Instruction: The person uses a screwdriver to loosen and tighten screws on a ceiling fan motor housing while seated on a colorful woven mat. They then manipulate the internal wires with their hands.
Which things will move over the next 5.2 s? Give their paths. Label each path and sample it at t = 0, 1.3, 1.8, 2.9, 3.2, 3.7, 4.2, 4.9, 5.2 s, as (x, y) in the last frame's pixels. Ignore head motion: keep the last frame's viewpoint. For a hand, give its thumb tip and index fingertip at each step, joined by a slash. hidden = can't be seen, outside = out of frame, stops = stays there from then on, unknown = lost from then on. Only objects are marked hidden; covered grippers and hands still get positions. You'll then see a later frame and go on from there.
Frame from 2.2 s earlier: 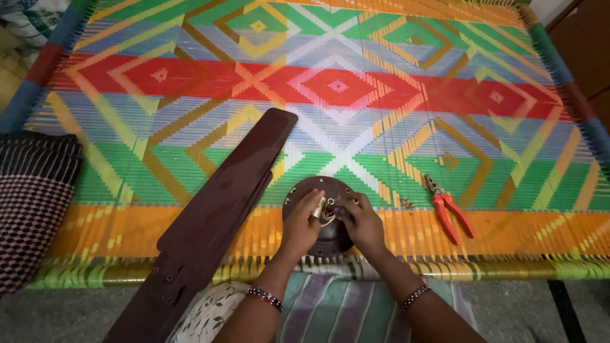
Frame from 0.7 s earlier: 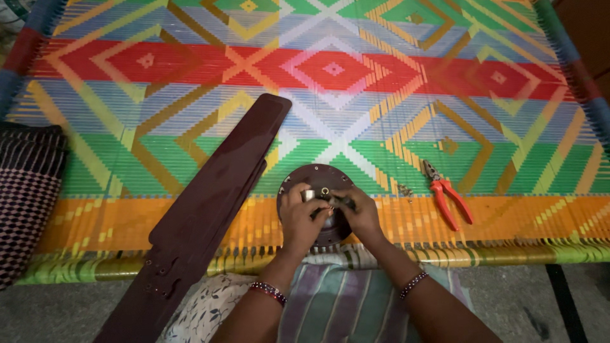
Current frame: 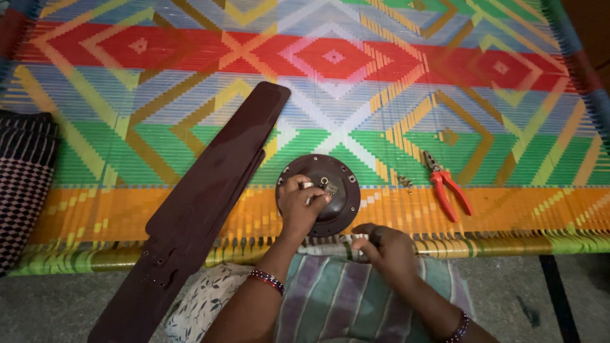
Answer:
black-handled screwdriver: (372, 238) (358, 233) (358, 229) (356, 227) (353, 230) (358, 228) (360, 221) stops
right hand: (349, 241)/(357, 229) (348, 234)/(348, 222) (349, 229)/(353, 218) (347, 227)/(356, 218) (344, 232)/(350, 223) (345, 228)/(358, 218) (350, 224)/(368, 214) (348, 223)/(365, 218) (348, 224)/(359, 222)

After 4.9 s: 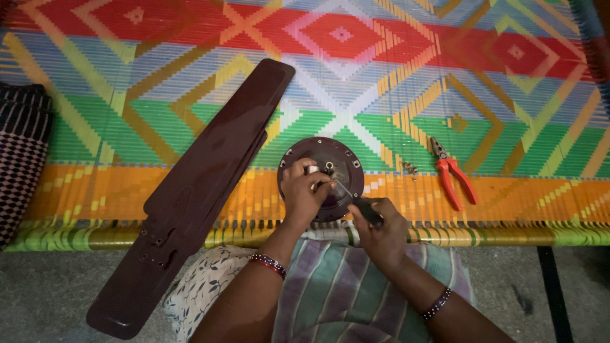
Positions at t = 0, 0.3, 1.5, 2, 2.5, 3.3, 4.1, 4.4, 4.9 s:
black-handled screwdriver: (361, 206) (360, 207) (361, 214) (361, 210) (362, 208) (360, 202) (354, 195) (355, 196) (354, 205)
right hand: (351, 209)/(369, 204) (351, 209)/(363, 208) (356, 216)/(371, 212) (358, 216)/(362, 212) (362, 214)/(368, 211) (357, 210)/(363, 206) (356, 204)/(359, 203) (351, 212)/(357, 204) (352, 208)/(356, 196)

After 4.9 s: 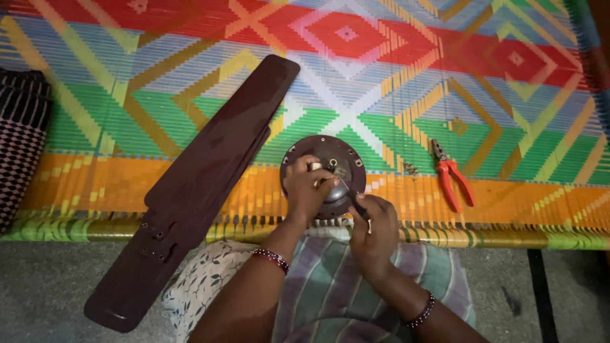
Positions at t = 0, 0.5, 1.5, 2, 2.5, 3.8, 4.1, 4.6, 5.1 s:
black-handled screwdriver: (358, 205) (360, 198) (361, 194) (360, 192) (361, 192) (364, 196) (385, 185) (366, 207) (356, 197)
right hand: (356, 207)/(361, 196) (362, 208)/(367, 193) (363, 207)/(365, 197) (366, 205)/(368, 193) (364, 204)/(369, 190) (366, 203)/(373, 187) (403, 187)/(419, 171) (368, 185)/(366, 171) (342, 187)/(344, 173)

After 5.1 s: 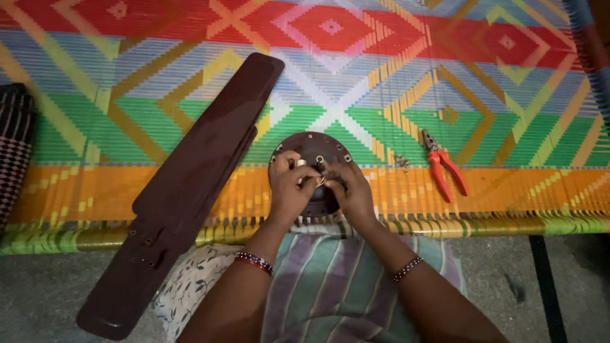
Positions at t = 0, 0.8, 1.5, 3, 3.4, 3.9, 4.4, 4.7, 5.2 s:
black-handled screwdriver: (343, 191) (344, 185) (344, 182) hidden hidden (357, 177) (357, 202) (356, 199) (335, 185)
right hand: (329, 182)/(329, 168) (331, 181)/(333, 167) (329, 180)/(334, 168) (327, 181)/(328, 177) (328, 182)/(330, 179) (347, 171)/(347, 167) (348, 183)/(354, 166) (346, 194)/(343, 177) (325, 181)/(321, 165)

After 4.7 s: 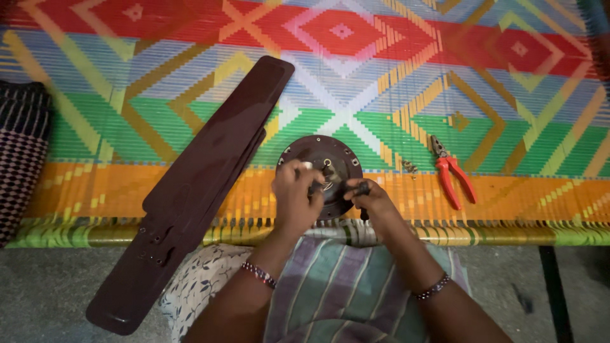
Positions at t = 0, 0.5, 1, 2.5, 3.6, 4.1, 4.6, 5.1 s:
black-handled screwdriver: (364, 205) (344, 191) (344, 186) (364, 180) (365, 209) stops
right hand: (354, 199)/(351, 183) (334, 186)/(330, 170) (334, 183)/(333, 172) (350, 183)/(363, 159) (357, 217)/(372, 210) (351, 215)/(368, 209) stops

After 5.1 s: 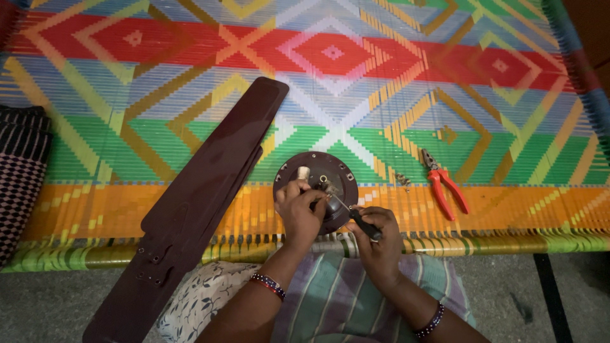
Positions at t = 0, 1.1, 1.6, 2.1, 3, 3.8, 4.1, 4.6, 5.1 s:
right hand: (350, 224)/(367, 217) (348, 225)/(364, 219) (358, 217)/(371, 207) (352, 222)/(355, 218) (357, 227)/(358, 218) (356, 231)/(354, 222) (352, 236)/(343, 229) stops

